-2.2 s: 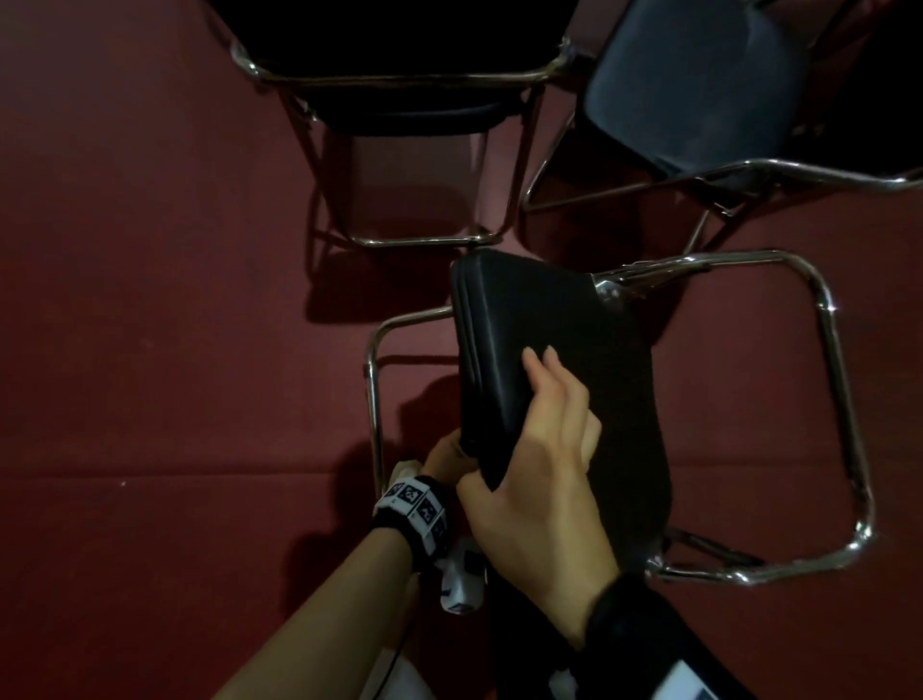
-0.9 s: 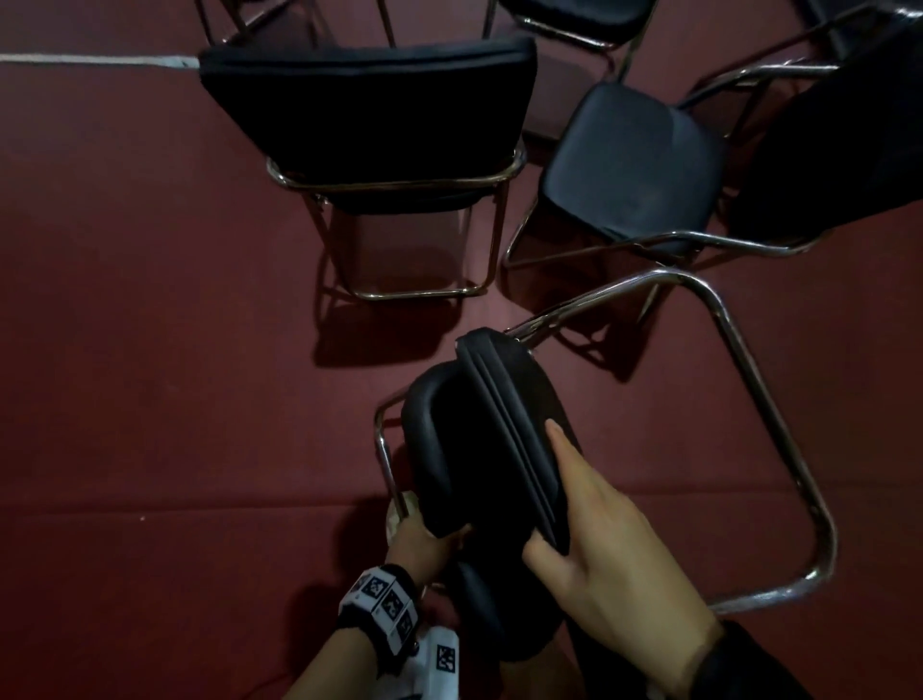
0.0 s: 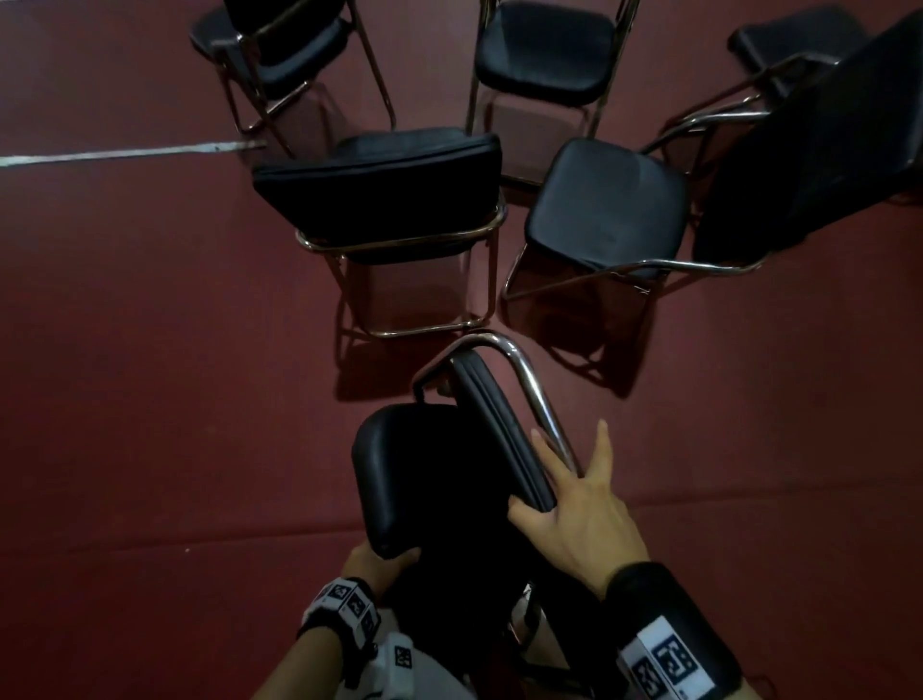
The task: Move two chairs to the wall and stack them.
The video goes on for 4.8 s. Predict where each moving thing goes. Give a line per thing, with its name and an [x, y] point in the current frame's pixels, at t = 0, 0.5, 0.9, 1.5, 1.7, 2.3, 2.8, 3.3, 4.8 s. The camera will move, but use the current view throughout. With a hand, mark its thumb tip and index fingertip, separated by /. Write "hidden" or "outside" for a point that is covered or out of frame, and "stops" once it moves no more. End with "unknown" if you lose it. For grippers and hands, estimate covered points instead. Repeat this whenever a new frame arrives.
black padded folding chair: [461, 483] [420, 489] [424, 491] [414, 494] [390, 505] [418, 556] [593, 699] outside outside
left hand: [424, 559]/[402, 553] [398, 547]/[388, 554] [412, 558]/[395, 558] [386, 554]/[367, 558] [359, 562]/[349, 571] [319, 557]/[327, 567] [529, 589]/[534, 602] outside outside
right hand: [506, 502]/[533, 431] [433, 530]/[462, 453] [444, 528]/[468, 474] [422, 528]/[451, 489] [387, 549]/[422, 509] [454, 588]/[504, 556] outside outside outside

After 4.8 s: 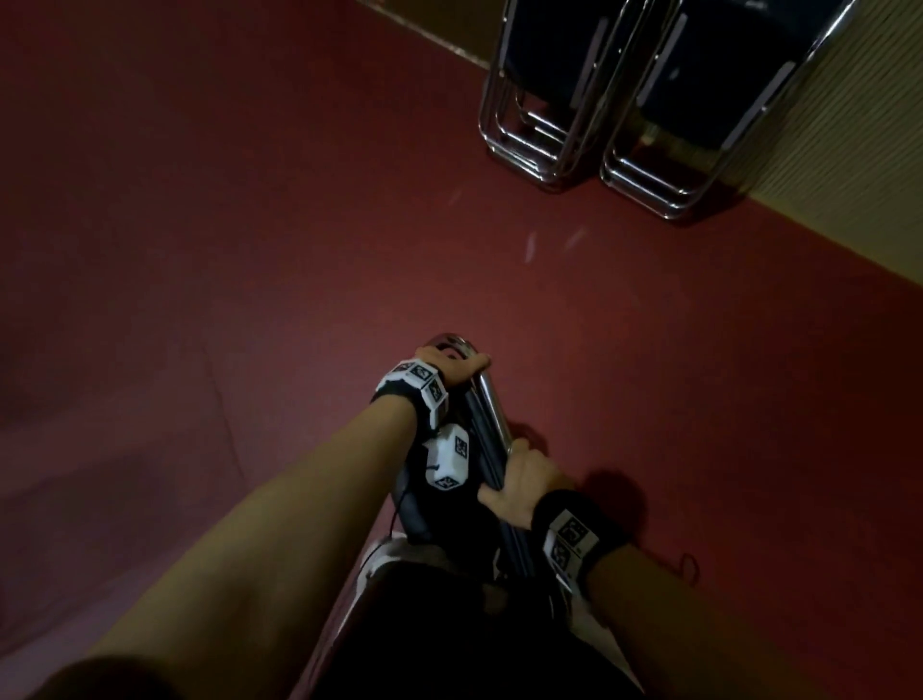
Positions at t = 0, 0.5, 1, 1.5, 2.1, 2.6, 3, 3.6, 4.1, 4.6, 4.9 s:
black padded folding chair: [473, 476] [528, 363] [547, 317] [562, 293] [582, 237] [601, 226] [616, 221] [601, 209] [611, 192] [652, 167] [669, 148]
left hand: [496, 354]/[449, 368] [573, 197]/[498, 195] [580, 132]/[524, 141] [629, 93]/[566, 112] [667, 33]/[622, 44] [662, 22]/[611, 51] [659, 25]/[612, 57] outside/[632, 5] outside outside outside
right hand: [479, 482]/[519, 454] [546, 312]/[582, 299] [568, 213]/[592, 207] [627, 170]/[646, 163] [689, 108]/[700, 98] [689, 80]/[694, 70] [696, 43]/[702, 40] [713, 10]/[717, 8] [770, 12]/[774, 15] outside outside

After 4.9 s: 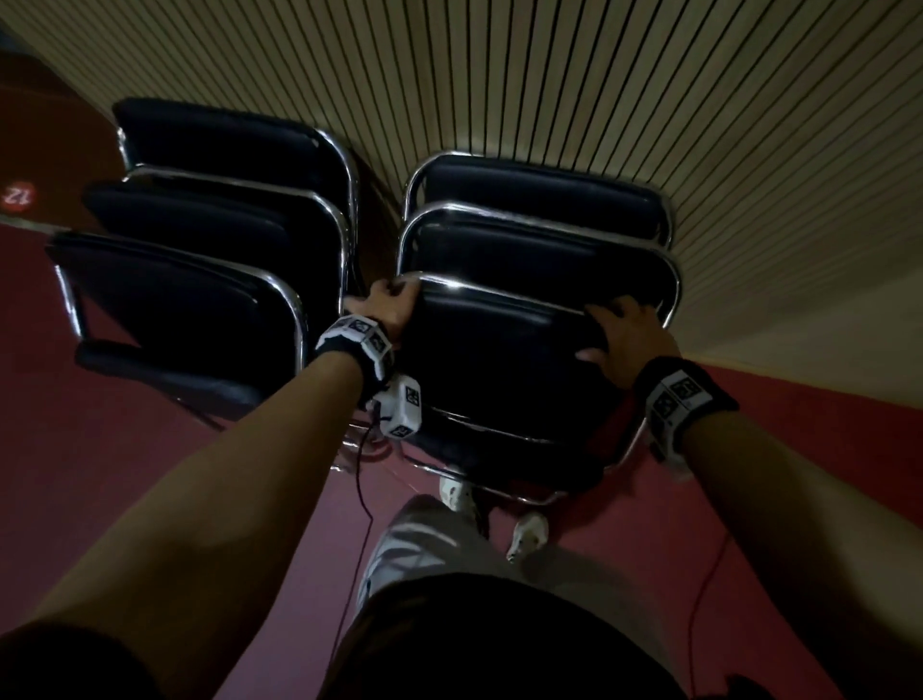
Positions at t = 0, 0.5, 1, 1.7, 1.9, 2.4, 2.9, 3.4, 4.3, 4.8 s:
black padded folding chair: [502, 382] [505, 401] [500, 391] [474, 385] [474, 385] [474, 385] hidden hidden hidden hidden
left hand: [423, 272]/[394, 283] [459, 299]/[417, 279] [458, 295]/[421, 278] [394, 379]/[380, 386] [265, 484]/[272, 495] outside unknown
right hand: [579, 355]/[592, 306] [578, 353]/[585, 309] [579, 355]/[592, 315] [540, 384]/[541, 372] [427, 454]/[427, 452] outside outside unknown

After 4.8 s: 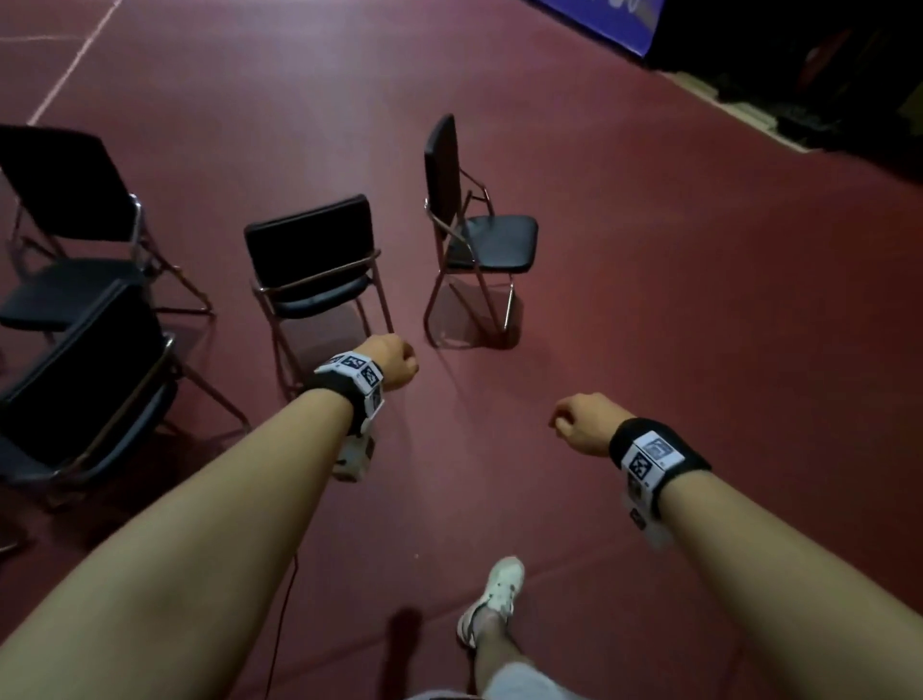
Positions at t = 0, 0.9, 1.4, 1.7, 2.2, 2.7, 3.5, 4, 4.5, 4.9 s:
black padded folding chair: [476, 241] [476, 241] [476, 241] [476, 241] [476, 241] [477, 246] [485, 262] [487, 265] [483, 263] [472, 256]
left hand: [412, 361]/[408, 368] [410, 188]/[408, 199] [424, 136]/[415, 155] [436, 118]/[427, 136] [434, 125]/[423, 153] [424, 169]/[419, 178] [443, 176]/[445, 187] [444, 183]/[450, 199] [444, 176]/[449, 181] [437, 164]/[442, 167]
right hand: [563, 423]/[553, 432] [512, 210]/[508, 220] [505, 181]/[503, 191] [497, 159]/[495, 169] [455, 128]/[465, 147] [436, 141]/[454, 145] [447, 138]/[459, 143] [455, 139]/[465, 142] [461, 148]/[472, 153] [450, 143]/[461, 147]

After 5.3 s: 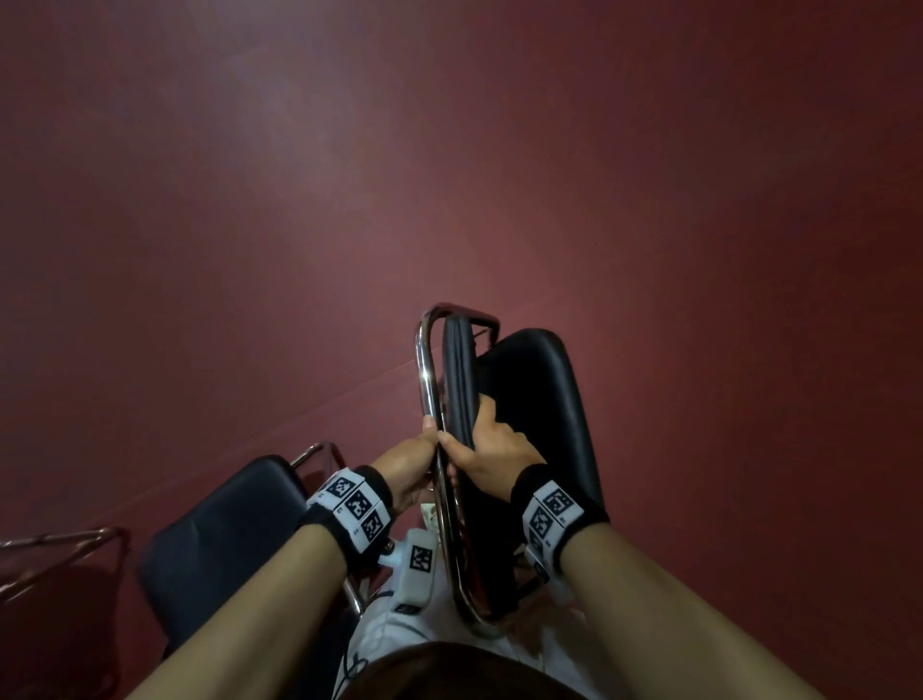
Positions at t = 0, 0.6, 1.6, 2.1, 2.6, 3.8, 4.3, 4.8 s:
black padded folding chair: [493, 440] [466, 433] [475, 430] [488, 432] [518, 435] [595, 515] [814, 690] outside
left hand: [431, 416]/[462, 456] [458, 402]/[463, 455] [470, 432]/[448, 453] [474, 442]/[456, 453] [446, 423]/[494, 372] [723, 645]/[777, 621] outside outside
right hand: [440, 436]/[476, 403] [442, 421]/[464, 394] [415, 506]/[486, 416] [426, 501]/[500, 420] [484, 498]/[531, 447] outside/[798, 681] outside outside

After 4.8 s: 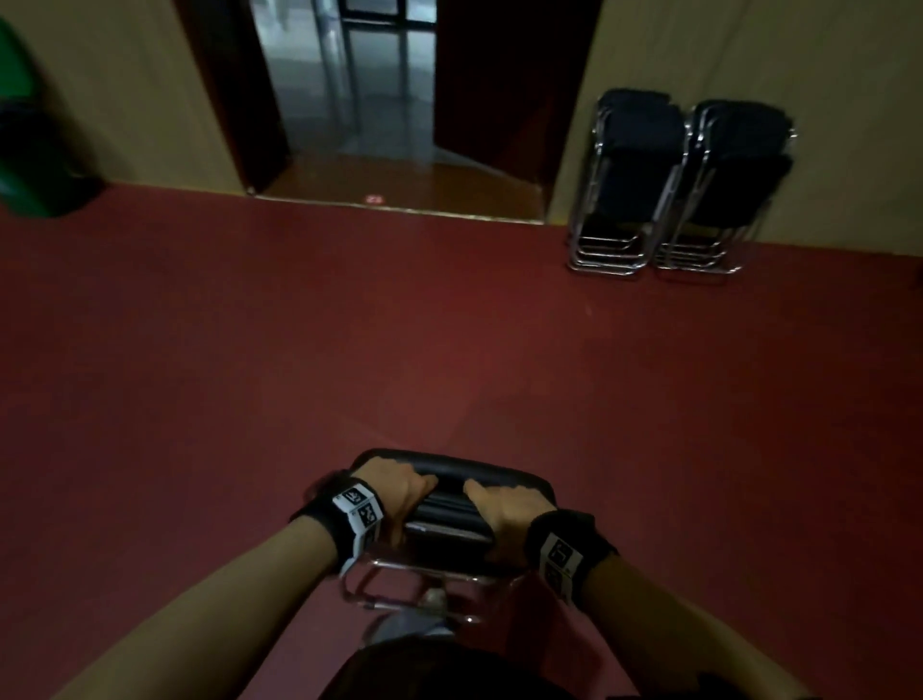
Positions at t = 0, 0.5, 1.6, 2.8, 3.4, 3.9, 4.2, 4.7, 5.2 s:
black padded folding chair: [447, 520] [507, 434] [582, 260] [638, 164] [641, 158] [662, 158] [695, 155] [740, 169] [739, 171]
left hand: [395, 542]/[425, 484] [471, 432]/[495, 408] [557, 261]/[567, 250] [626, 162]/[627, 155] [626, 153]/[634, 151] [654, 151]/[660, 152] [687, 145]/[698, 149] [730, 154]/[747, 165] [735, 163]/[749, 173]
right hand: [482, 556]/[468, 485] [533, 467]/[528, 420] [595, 278]/[586, 251] [654, 172]/[642, 154] [650, 170]/[648, 155] [671, 171]/[668, 164] [699, 167]/[703, 166] [729, 175]/[748, 181] [721, 167]/[739, 175]

